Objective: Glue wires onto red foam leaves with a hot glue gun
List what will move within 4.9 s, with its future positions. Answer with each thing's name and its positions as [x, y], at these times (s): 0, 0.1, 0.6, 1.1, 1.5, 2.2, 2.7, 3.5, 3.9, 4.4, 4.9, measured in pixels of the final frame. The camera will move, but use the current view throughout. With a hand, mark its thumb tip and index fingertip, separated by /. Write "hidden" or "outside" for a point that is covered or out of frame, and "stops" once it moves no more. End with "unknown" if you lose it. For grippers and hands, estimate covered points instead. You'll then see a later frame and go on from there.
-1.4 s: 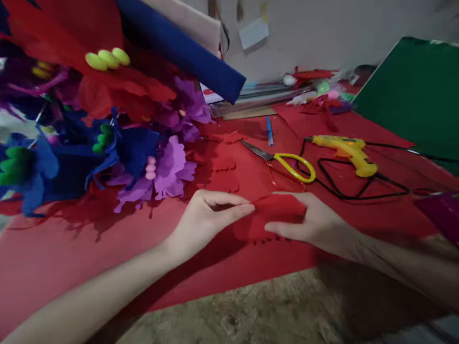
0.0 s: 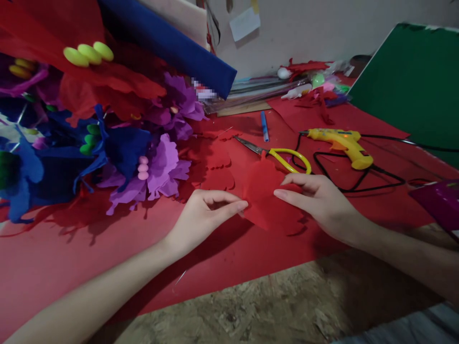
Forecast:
red foam leaf: [265, 196] [265, 196] [254, 226] [250, 218] [235, 220] [223, 209] stops
thin silver wire: hidden hidden hidden hidden hidden hidden hidden hidden hidden [240, 77] [247, 85]
left hand: [246, 207]/[247, 214] [241, 197]/[247, 211] [246, 208]/[247, 211] [244, 207]/[240, 194] [255, 238]/[264, 206] [266, 256]/[274, 227] [258, 243]/[271, 233] [258, 233]/[268, 230] [258, 233]/[268, 231] [258, 239]/[269, 234] [265, 256]/[270, 234]
right hand: [272, 195]/[281, 202] [272, 193]/[281, 201] [258, 223]/[257, 223] [267, 200]/[267, 205] [282, 85]/[279, 93] [245, 103]/[247, 96] [245, 98]/[248, 91] [245, 94]/[247, 89] [249, 90]/[251, 86] [251, 64]/[248, 65] unknown

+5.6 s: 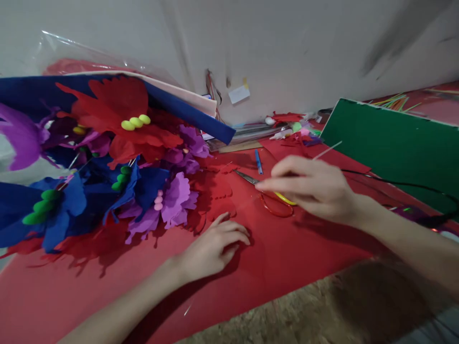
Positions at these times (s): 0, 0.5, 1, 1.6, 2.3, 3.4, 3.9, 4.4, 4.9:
thin silver wire: [276, 182] [264, 237] [257, 247] [258, 244] [259, 243] [269, 246] [234, 247] [227, 151] [258, 179]
scissors with yellow and red handles: [263, 187] [263, 187] [263, 187] [263, 187] [263, 187] [263, 187] [269, 188] [286, 181] [279, 215]
left hand: [237, 245]/[252, 247] [231, 245]/[250, 242] [241, 254]/[240, 259] [242, 269]/[239, 259] [242, 269]/[238, 259] [242, 252]/[249, 257] [204, 243]/[205, 253] [213, 183]/[208, 192] [245, 194]/[246, 198]
right hand: [280, 186]/[253, 193] [268, 233]/[266, 241] [258, 244]/[256, 250] [262, 240]/[261, 246] [262, 239]/[263, 244] [270, 212]/[265, 212] [267, 197]/[266, 190] [277, 197]/[258, 188] [273, 223]/[265, 228]

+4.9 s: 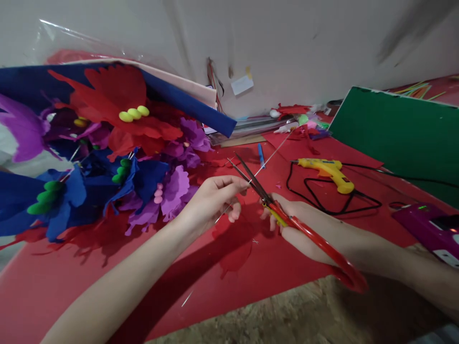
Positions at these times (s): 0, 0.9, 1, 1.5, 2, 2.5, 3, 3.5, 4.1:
thin silver wire: [258, 172] [256, 180] [254, 180] [232, 187] [228, 188] [242, 204] [251, 229] [250, 247] [260, 247]
scissors with yellow and red handles: [280, 210] [277, 211] [276, 209] [263, 191] [265, 192] [270, 190] stops
left hand: [244, 187]/[245, 192] [243, 193]/[248, 196] [242, 192]/[248, 194] [235, 189]/[237, 189] [230, 186]/[234, 184] [242, 209]/[239, 181] [251, 233]/[242, 195] [238, 236]/[245, 221] [233, 240]/[241, 245]
right hand: [273, 218]/[264, 223] [267, 220]/[266, 223] [262, 215]/[267, 221] [249, 194]/[261, 202] [258, 196]/[266, 198] [254, 204]/[248, 209] [258, 224]/[257, 230] [263, 232]/[260, 236] [273, 230]/[272, 239]

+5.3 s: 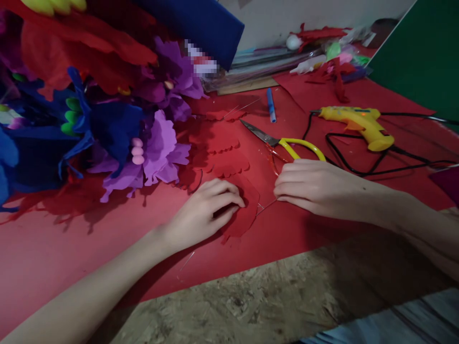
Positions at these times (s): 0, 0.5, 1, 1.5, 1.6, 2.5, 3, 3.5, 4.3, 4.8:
red foam leaf: [241, 212] [243, 210] [244, 209] [243, 223] [244, 229] [249, 224] [248, 222] [251, 221] stops
thin silver wire: [265, 207] [264, 209] [266, 211] [267, 250] [268, 249] [267, 220] [267, 219] [257, 222] [259, 218] [259, 214]
left hand: [234, 206]/[244, 210] [251, 229]/[244, 215] [242, 221]/[241, 220] [235, 207]/[242, 209] [235, 208]/[244, 211] [237, 206]/[245, 204] [236, 203]/[242, 203] [236, 208]/[243, 207] stops
right hand: [281, 194]/[280, 202] [281, 194]/[279, 199] [284, 194]/[282, 201] [274, 232]/[273, 242] [276, 230]/[273, 240] [284, 199]/[279, 205] [283, 197]/[277, 202] [267, 200]/[261, 203] [256, 224]/[263, 185] [254, 225]/[258, 190]

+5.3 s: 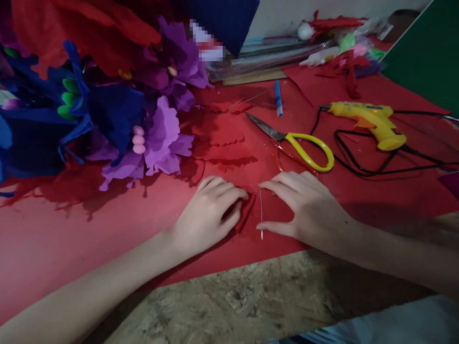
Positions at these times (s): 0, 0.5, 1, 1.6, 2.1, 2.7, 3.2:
left hand: [239, 202]/[246, 201] [240, 203]/[246, 201] [245, 215]/[254, 217] [255, 232]/[256, 206] [262, 245]/[260, 193] [261, 242]/[260, 194] [262, 240]/[261, 195]
right hand: [256, 222]/[262, 190] [253, 226]/[259, 189] [253, 223]/[258, 190] [262, 216]/[259, 192] [275, 192]/[269, 188] [395, 113]/[392, 112] [364, 124]/[370, 128]

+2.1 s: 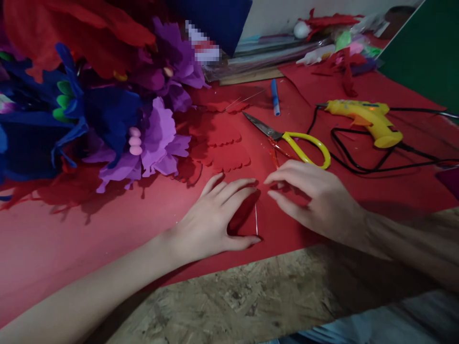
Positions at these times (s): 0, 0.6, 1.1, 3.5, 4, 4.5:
yellow hot glue gun: [368, 117] [368, 117] [368, 115] hidden [306, 173] [306, 162]
left hand: [259, 245]/[257, 192] [258, 241]/[257, 194] [260, 240]/[259, 194] [261, 244]/[258, 193] [260, 246]/[255, 194] [262, 245]/[248, 214]
right hand: [271, 191]/[266, 187] [390, 110]/[387, 110] [361, 121]/[367, 126] unknown

